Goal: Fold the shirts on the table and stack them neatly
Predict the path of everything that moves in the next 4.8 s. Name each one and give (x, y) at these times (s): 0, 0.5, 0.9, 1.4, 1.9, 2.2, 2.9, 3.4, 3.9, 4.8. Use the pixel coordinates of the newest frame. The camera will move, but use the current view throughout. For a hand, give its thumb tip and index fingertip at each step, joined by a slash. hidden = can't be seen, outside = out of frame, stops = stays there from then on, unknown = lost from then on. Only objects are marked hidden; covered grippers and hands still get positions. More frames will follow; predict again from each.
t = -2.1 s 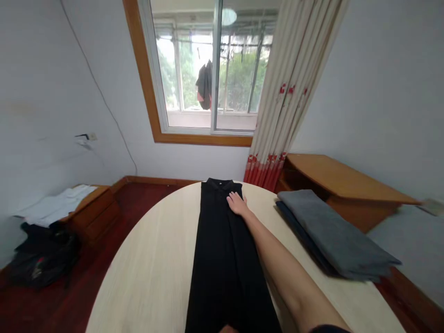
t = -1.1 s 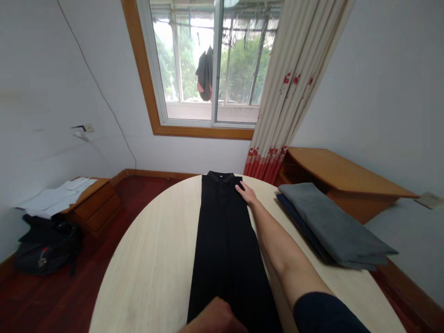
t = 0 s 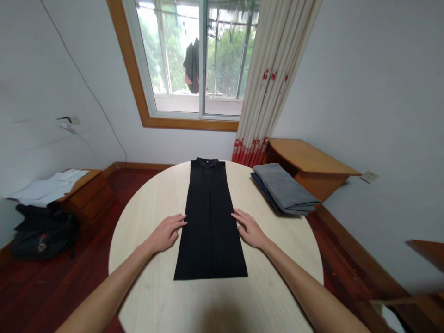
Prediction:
black collared shirt: (210, 222) (210, 225) (210, 236) (209, 208) (210, 231) (210, 241) (210, 239) (209, 239) (209, 233) (209, 227)
left hand: (177, 232)/(188, 225) (181, 248)/(196, 247) (189, 230)/(195, 228) (190, 217)/(184, 207) (185, 260)/(182, 250) (189, 203)/(182, 205) (185, 195)/(185, 195) (192, 197)/(191, 191) (190, 207)/(189, 198) (173, 252)/(186, 249)
right hand: (237, 228)/(229, 217) (238, 247)/(234, 249) (248, 231)/(241, 233) (232, 215)/(234, 210) (239, 249)/(240, 246) (229, 208)/(229, 205) (227, 197)/(222, 192) (218, 197)/(216, 188) (221, 202)/(220, 193) (245, 237)/(235, 238)

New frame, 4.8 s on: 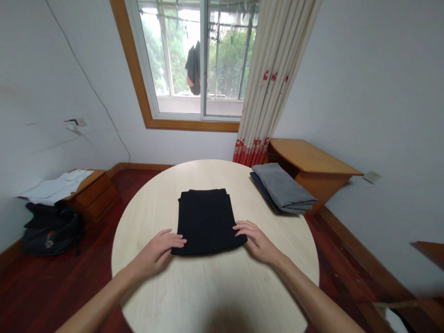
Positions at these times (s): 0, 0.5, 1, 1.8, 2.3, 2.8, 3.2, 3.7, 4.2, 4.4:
black collared shirt: (207, 224) (204, 204) (204, 210) (204, 211) (205, 255) (206, 245) (230, 230) (291, 167) (282, 180) (281, 181)
left hand: (173, 246)/(185, 244) (186, 206)/(182, 200) (187, 213)/(185, 204) (187, 207)/(185, 198) (198, 214)/(191, 221) (208, 214)/(204, 198) (221, 229)/(218, 208) (293, 183)/(281, 174) (224, 222)/(225, 220) (211, 224)/(213, 226)
right hand: (241, 234)/(232, 234) (222, 202)/(225, 197) unknown

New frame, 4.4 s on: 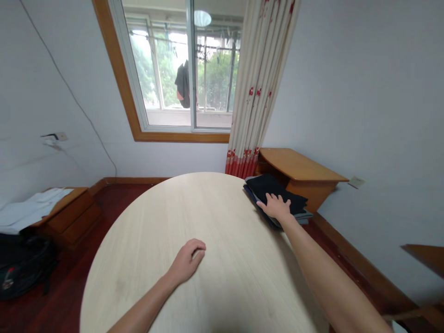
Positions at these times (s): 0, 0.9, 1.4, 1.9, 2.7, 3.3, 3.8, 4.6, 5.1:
black collared shirt: (275, 194) (274, 194) (274, 194) (274, 194) (274, 194) (274, 194) (275, 194) (228, 214) (221, 226)
left hand: (205, 251)/(208, 251) (199, 231)/(195, 220) (199, 231)/(195, 220) (199, 231)/(195, 220) (199, 232)/(196, 221) (198, 231)/(196, 222) (198, 230)/(197, 223) (202, 232)/(197, 216) (201, 230)/(202, 222)
right hand: (259, 200)/(266, 192) (209, 229)/(213, 218) (209, 230)/(212, 218) (211, 228)/(208, 231) (210, 227)/(212, 236) (240, 207)/(237, 212) (292, 186)/(291, 185) (227, 226)/(225, 215) (212, 248)/(209, 236)

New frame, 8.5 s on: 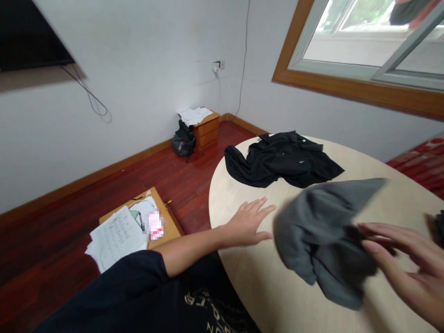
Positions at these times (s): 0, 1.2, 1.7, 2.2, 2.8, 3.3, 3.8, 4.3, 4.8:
gray printed T-shirt: (330, 236) (302, 218) (317, 213) (312, 210) (314, 214) (313, 195) (286, 202) (317, 195) (293, 213)
left hand: (273, 238)/(274, 205) (319, 208)/(301, 210) (293, 175)/(288, 179) (279, 167)/(274, 173) (293, 198)/(295, 185) (295, 146)/(288, 137) (259, 208)/(263, 193) (263, 145)/(263, 139) (260, 181)/(261, 170)
right hand: (384, 259)/(391, 252) (336, 221)/(329, 225) (434, 252)/(411, 249) (387, 236)/(365, 239) (365, 228)/(354, 245) outside (305, 224)/(311, 219) outside (325, 258)/(326, 247)

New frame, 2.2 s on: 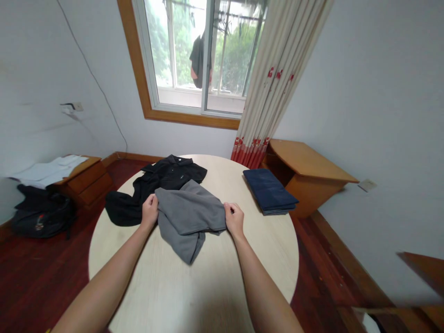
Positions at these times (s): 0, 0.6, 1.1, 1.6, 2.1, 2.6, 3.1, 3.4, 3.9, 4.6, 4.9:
gray printed T-shirt: (189, 215) (189, 218) (174, 207) (169, 223) (173, 209) (171, 231) (148, 152) (152, 176) (153, 182) stops
navy polo shirt: (269, 190) (269, 190) (269, 190) (269, 190) (269, 190) (269, 190) (269, 190) (269, 190) (268, 187) (204, 208) (200, 211)
left hand: (158, 196)/(160, 201) (179, 213)/(179, 201) (148, 179)/(148, 171) (158, 242)/(159, 223) (125, 187)/(129, 180) (144, 217)/(145, 206) (131, 184)/(128, 171) (145, 204)/(147, 189) (178, 191)/(172, 182) (190, 207)/(189, 195) (177, 192)/(178, 191)
right hand: (226, 204)/(223, 211) (214, 207)/(219, 220) (253, 183)/(251, 188) (195, 227)/(198, 219) (241, 172)/(242, 175) (212, 242)/(210, 233) (195, 150)/(195, 138) (223, 185)/(222, 183) (256, 202)/(262, 195) (218, 201)/(215, 199) (228, 195)/(226, 194)

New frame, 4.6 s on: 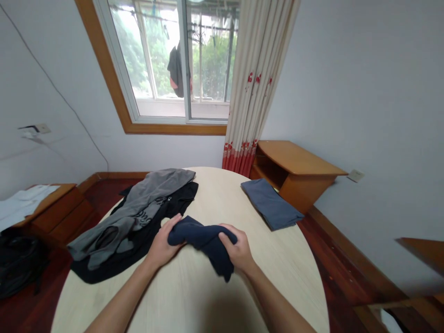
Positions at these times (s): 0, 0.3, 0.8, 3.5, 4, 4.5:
navy polo shirt: (205, 240) (190, 240) (192, 236) (206, 244) stops
left hand: (187, 239)/(183, 222) (168, 224)/(170, 219) (164, 245)/(178, 237) unknown
right hand: (221, 231)/(216, 227) (231, 218)/(226, 214) (232, 236)/(221, 230) (238, 223)/(236, 221) stops

